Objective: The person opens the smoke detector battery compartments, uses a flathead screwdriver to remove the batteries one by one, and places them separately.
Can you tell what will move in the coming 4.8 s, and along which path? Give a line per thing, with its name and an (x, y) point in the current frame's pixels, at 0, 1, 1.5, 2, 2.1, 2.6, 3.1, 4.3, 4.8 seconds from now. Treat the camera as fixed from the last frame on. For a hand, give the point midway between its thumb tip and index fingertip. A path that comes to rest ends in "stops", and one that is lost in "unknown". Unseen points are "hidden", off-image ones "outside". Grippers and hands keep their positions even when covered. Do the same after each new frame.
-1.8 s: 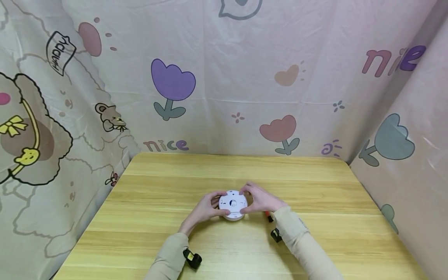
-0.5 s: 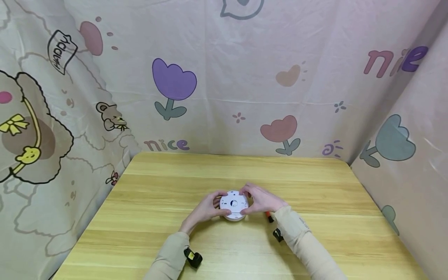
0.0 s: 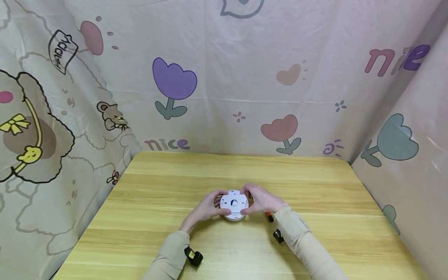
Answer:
white oblong mounting plate: (234, 203) (236, 203) (237, 202) (241, 200) (243, 200) (257, 195) (269, 193) (287, 191) (288, 191)
right hand: (237, 207) (238, 208) (239, 207) (243, 205) (245, 204) (259, 200) (272, 199) (290, 197) (290, 198)

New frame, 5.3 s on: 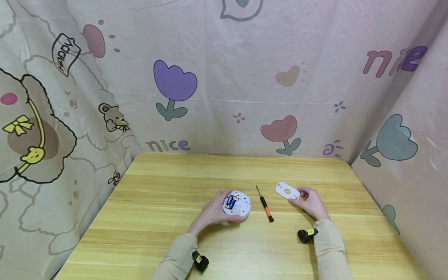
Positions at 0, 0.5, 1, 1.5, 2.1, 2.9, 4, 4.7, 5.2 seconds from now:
black and orange screwdriver: (265, 205) (265, 205) (265, 205) (265, 205) (265, 205) (265, 204) (268, 191) stops
right hand: (290, 197) (292, 194) (293, 194) (290, 196) (274, 205) (264, 212) (264, 194) stops

